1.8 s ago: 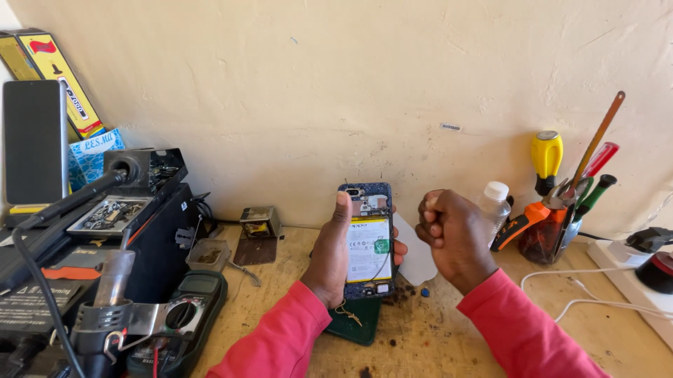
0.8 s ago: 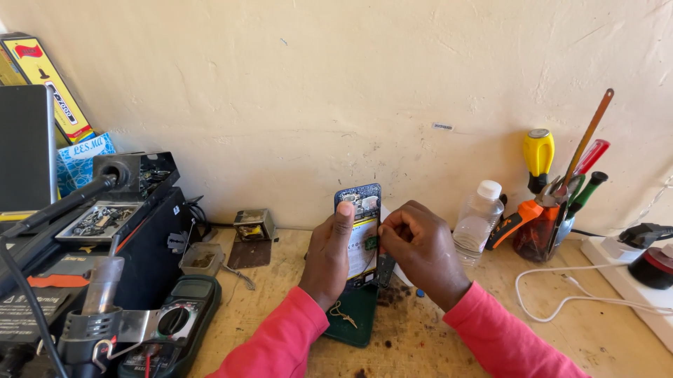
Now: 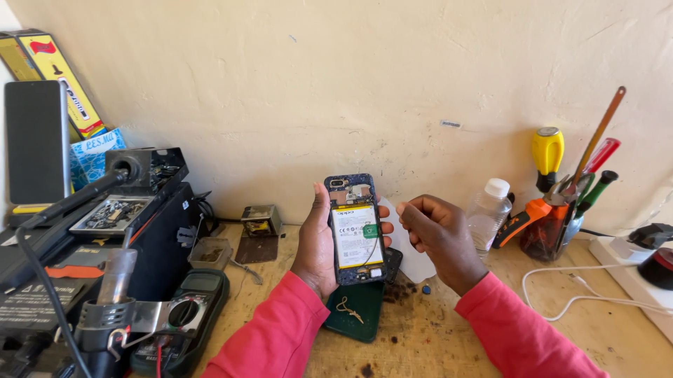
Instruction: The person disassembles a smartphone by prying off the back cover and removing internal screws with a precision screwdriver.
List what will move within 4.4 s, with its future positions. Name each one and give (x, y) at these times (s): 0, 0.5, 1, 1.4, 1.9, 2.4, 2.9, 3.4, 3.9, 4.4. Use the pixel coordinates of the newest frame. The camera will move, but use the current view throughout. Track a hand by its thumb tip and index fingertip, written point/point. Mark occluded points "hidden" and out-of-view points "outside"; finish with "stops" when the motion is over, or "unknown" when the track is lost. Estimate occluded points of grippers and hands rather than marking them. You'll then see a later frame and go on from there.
opened smartphone with exposed battery: (355, 229) (343, 223) (348, 225) (350, 229) (328, 220) (356, 243) (355, 239) (339, 229) (334, 227) (330, 227)
green precision screwdriver with black cap: (593, 195) (593, 195) (593, 195) (593, 195) (593, 195) (593, 190) (593, 186) (401, 218) (398, 225) (386, 241)
left hand: (317, 181)/(378, 193) (303, 174)/(367, 179) (309, 175)/(373, 181) (310, 176)/(377, 185) (288, 176)/(344, 179) (319, 187)/(374, 210) (319, 186)/(375, 210) (306, 182)/(352, 197) (298, 182)/(345, 196) (291, 184)/(342, 195)
right hand: (401, 208)/(400, 221) (391, 225)/(391, 219) (389, 226)/(387, 222) (392, 225)/(391, 221) (412, 213)/(405, 210) (592, 162)/(599, 144) (589, 187)/(592, 173) (407, 194)/(408, 178) (383, 232)/(406, 206) (374, 248)/(394, 231)

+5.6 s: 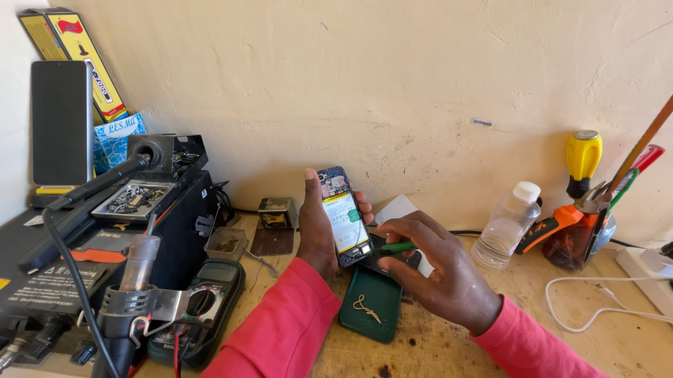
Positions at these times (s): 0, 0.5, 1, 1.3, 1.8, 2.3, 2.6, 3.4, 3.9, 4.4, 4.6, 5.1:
green precision screwdriver with black cap: (389, 249) (391, 250) (397, 245) (395, 246) (400, 246) (401, 246) (401, 248) (393, 249) (410, 245) stops
right hand: (382, 260)/(378, 231) (398, 241)/(392, 240) (394, 253)/(392, 230) (389, 259)/(389, 233) (400, 252)/(396, 242) (401, 252)/(396, 243) (402, 253)/(395, 245) (411, 255)/(389, 238) (391, 247)/(393, 246) (391, 254)/(394, 249) stops

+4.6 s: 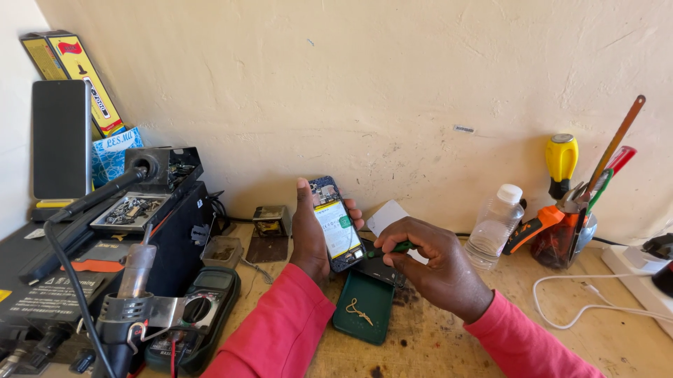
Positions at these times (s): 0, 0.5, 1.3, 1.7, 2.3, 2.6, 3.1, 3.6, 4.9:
opened smartphone with exposed battery: (335, 225) (336, 224) (335, 225) (334, 223) (333, 223) (334, 222) (337, 223) (352, 228) (350, 227)
green precision screwdriver with black cap: (394, 248) (394, 249) (397, 249) (398, 248) (382, 250) (388, 250) (399, 247) (436, 239) (427, 242)
left hand: (298, 183)/(340, 196) (298, 181)/(341, 195) (296, 183)/(342, 196) (296, 184)/(339, 194) (294, 182)/(339, 195) (294, 182)/(338, 194) (295, 181)/(341, 194) (312, 179)/(377, 188) (309, 177)/(375, 186)
right hand: (383, 255)/(383, 253) (383, 255)/(384, 254) (374, 255)/(379, 243) (379, 249)/(382, 252) (374, 263)/(376, 245) (380, 256)/(382, 252) (388, 252)/(392, 250) (442, 226)/(448, 213) (437, 224)/(447, 214)

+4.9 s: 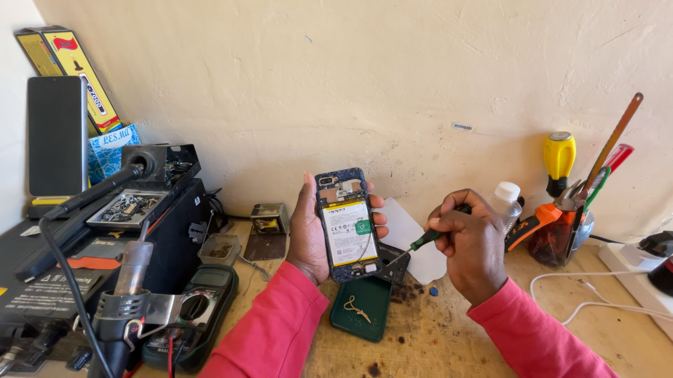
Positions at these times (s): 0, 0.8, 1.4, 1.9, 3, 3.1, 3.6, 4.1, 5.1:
opened smartphone with exposed battery: (348, 225) (327, 213) (327, 214) (328, 219) (323, 217) (324, 218) (323, 217) (322, 217) (327, 219)
green precision screwdriver with black cap: (425, 239) (417, 231) (410, 231) (396, 237) stops
left hand: (307, 174)/(373, 183) (282, 169)/(345, 165) (284, 170)/(345, 169) (288, 176)/(338, 182) (278, 176)/(329, 183) (279, 177)/(328, 184) (279, 178)/(328, 182) (280, 177)/(325, 180) (285, 180)/(330, 182)
right hand: (435, 221)/(445, 211) (432, 214)/(443, 206) (424, 217)/(436, 213) (390, 231)/(388, 225) (399, 222)/(391, 219) (396, 228)/(390, 217) (395, 235)/(393, 216) (388, 234)/(394, 212) (401, 218)/(396, 219)

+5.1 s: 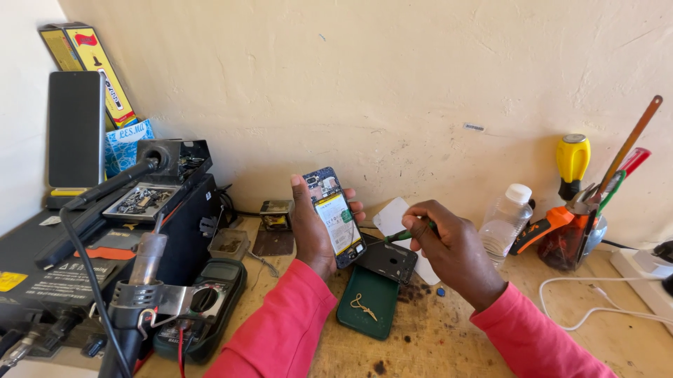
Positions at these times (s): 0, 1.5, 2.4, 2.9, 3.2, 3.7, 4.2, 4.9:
opened smartphone with exposed battery: (335, 217) (335, 216) (337, 216) (337, 216) (337, 216) (345, 254) (345, 261) (346, 221)
green precision screwdriver with black cap: (401, 235) (404, 232) (406, 233) (407, 233) (408, 233) (418, 246) (420, 246) (445, 270)
left hand: (295, 177)/(339, 180) (294, 175)/(337, 179) (295, 173)/(342, 179) (295, 174)/(342, 179) (294, 173)/(342, 180) (351, 184)/(391, 247) (361, 192)/(386, 258) (303, 168)/(371, 185)
right hand: (410, 218)/(405, 218) (408, 232)/(401, 217) (408, 234)/(407, 221) (408, 234)/(407, 223) (410, 234)/(412, 224) (416, 249)/(412, 233) (424, 241)/(423, 226) (422, 215)/(410, 216)

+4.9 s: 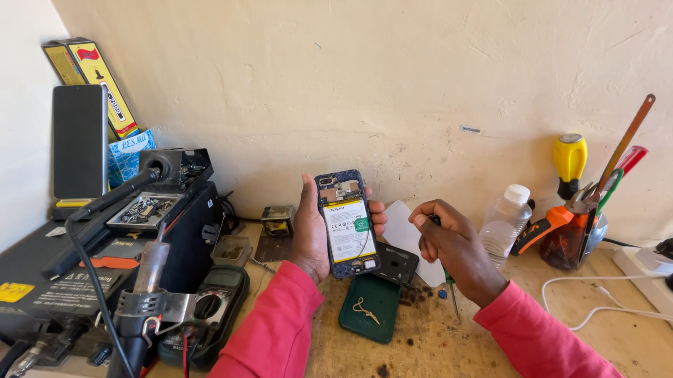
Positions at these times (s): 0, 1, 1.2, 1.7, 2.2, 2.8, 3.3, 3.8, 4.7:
opened smartphone with exposed battery: (347, 225) (356, 229) (357, 229) (358, 231) (359, 231) (362, 233) (368, 240) stops
green precision screwdriver with black cap: (447, 271) (447, 275) (447, 275) (447, 275) (447, 275) (447, 278) (435, 250) (437, 216) (445, 198)
left hand: (303, 173)/(371, 188) (316, 174)/(385, 191) (317, 173)/(386, 192) (323, 174)/(390, 193) (324, 174)/(393, 194) (325, 175)/(395, 194) (337, 178)/(402, 201) (344, 183)/(398, 202) (344, 184)/(404, 200)
right hand: (423, 217)/(410, 218) (420, 221)/(411, 228) (423, 225)/(413, 227) (419, 221)/(411, 224) (415, 216)/(411, 228) (417, 217)/(412, 227) (446, 193)/(425, 211) (465, 183)/(463, 186) (461, 186)/(466, 179)

